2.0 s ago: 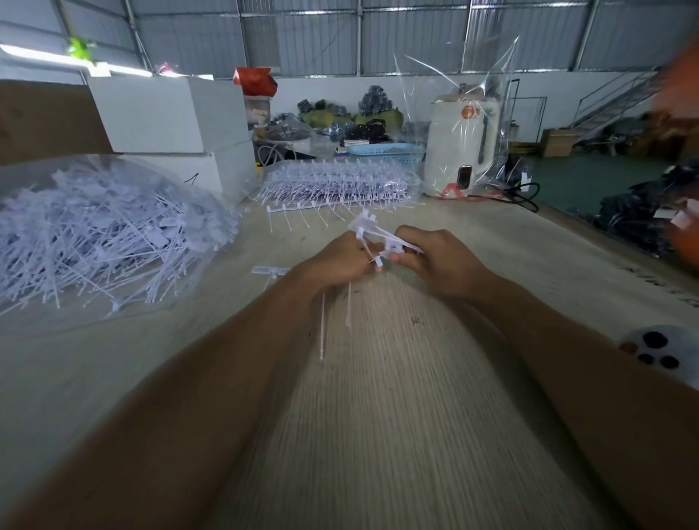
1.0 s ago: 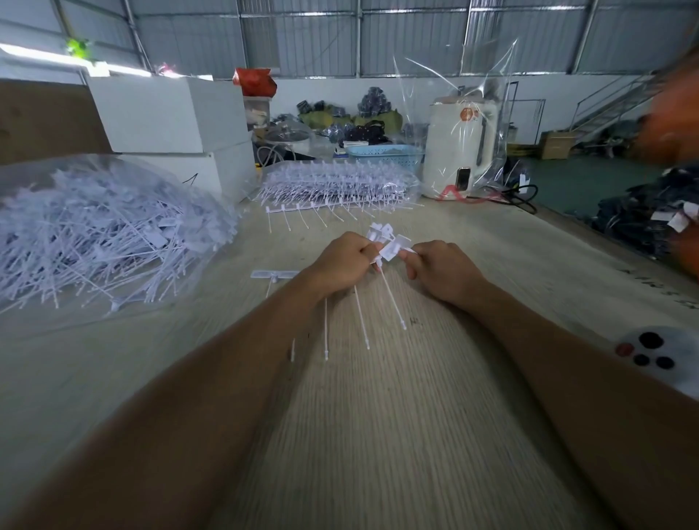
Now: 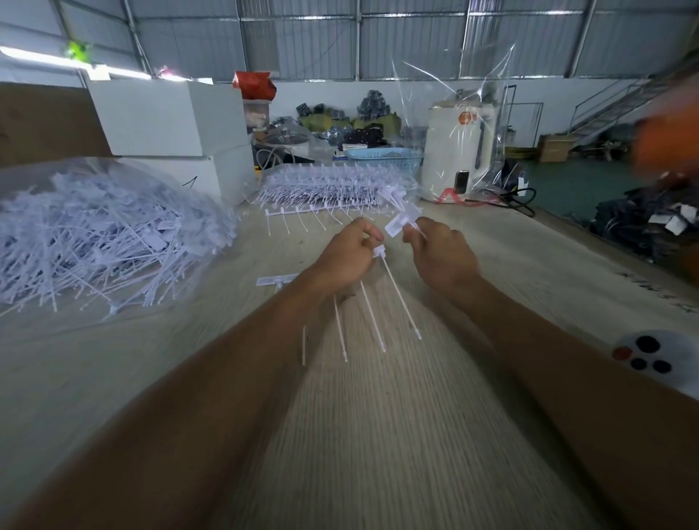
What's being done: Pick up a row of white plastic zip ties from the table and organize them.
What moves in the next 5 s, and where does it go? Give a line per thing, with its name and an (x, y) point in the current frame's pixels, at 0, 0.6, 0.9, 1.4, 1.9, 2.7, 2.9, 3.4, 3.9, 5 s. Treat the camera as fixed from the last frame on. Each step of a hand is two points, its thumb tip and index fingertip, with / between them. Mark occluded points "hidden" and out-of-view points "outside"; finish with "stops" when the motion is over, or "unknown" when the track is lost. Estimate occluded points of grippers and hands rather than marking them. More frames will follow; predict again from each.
bunch of white zip ties: (382, 249) (390, 242) (389, 239) (375, 240) (380, 258) (404, 247) (407, 240) (400, 238) (381, 227) (398, 234)
left hand: (372, 238)/(381, 240) (376, 238)/(375, 249) (366, 252)/(374, 266) (366, 251)/(370, 267) (368, 258)/(377, 264) (391, 266)/(392, 234) (399, 263)/(391, 227) (383, 234)/(386, 256) (365, 245)/(371, 250) (372, 249)/(381, 258)
right hand: (407, 224)/(407, 240) (398, 239)/(396, 244) (396, 251)/(387, 246) (393, 249)/(380, 246) (409, 241)/(421, 237) (391, 228)/(417, 245) (387, 235)/(401, 259) (396, 228)/(405, 249) (383, 232)/(396, 248) (430, 212)/(426, 242)

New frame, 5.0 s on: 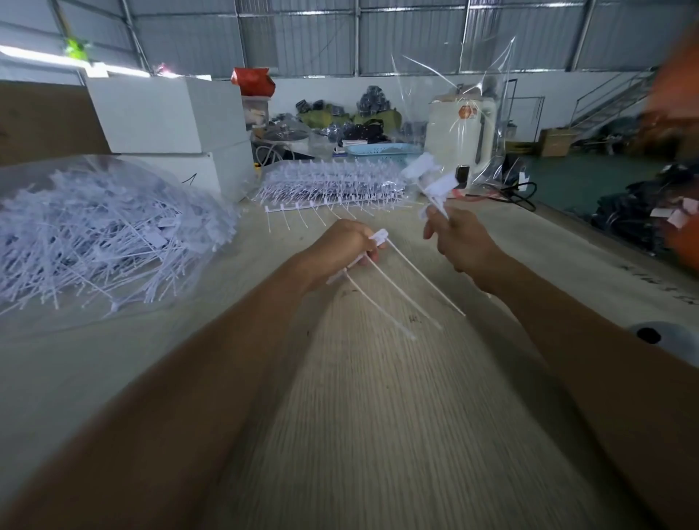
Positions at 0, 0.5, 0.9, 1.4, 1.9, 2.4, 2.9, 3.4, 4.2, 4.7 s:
bunch of white zip ties: (399, 229) (406, 225) (408, 218) (389, 216) (436, 203) (422, 208) (415, 222) (381, 227) (395, 210) (458, 186)
left hand: (373, 244)/(382, 253) (385, 238)/(390, 242) (389, 222)/(392, 241) (373, 235)/(365, 240) (374, 240)/(380, 252) (383, 247)/(396, 240) (381, 230)/(387, 228) (366, 255)/(375, 245) (371, 205)/(370, 205) (439, 214)/(447, 246)
right hand: (430, 207)/(427, 237) (404, 228)/(414, 237) (402, 216)/(412, 227) (387, 225)/(386, 231) (429, 205)/(428, 212) (417, 200)/(421, 224) (395, 221)/(403, 237) (389, 243)/(394, 249) (379, 225)/(380, 235) (446, 174)/(427, 188)

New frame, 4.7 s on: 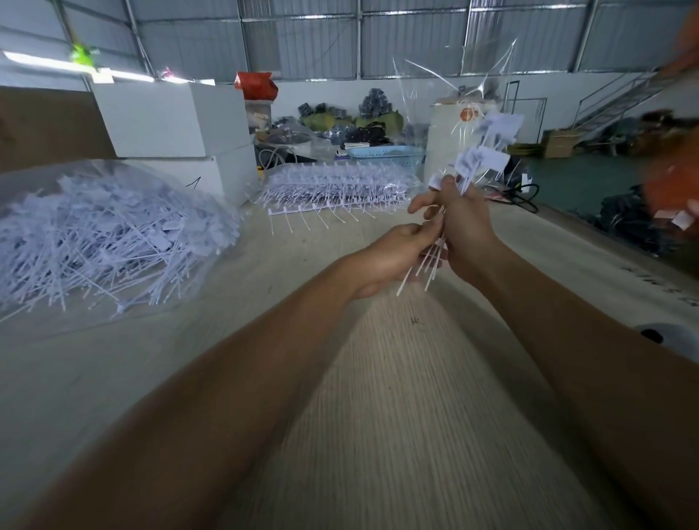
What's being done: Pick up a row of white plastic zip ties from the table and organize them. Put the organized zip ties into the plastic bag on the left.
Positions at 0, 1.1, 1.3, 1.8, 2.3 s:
bunch of white zip ties: (459, 188) (115, 228) (58, 259) (153, 229) hidden
left hand: (440, 216)/(448, 247) (83, 256)/(67, 294) (7, 293)/outside (138, 228)/(141, 249) (162, 236)/(163, 244)
right hand: (447, 177)/(428, 190) (316, 237)/(310, 232) (313, 252)/(308, 251) (320, 278)/(314, 282) (322, 280)/(314, 285)

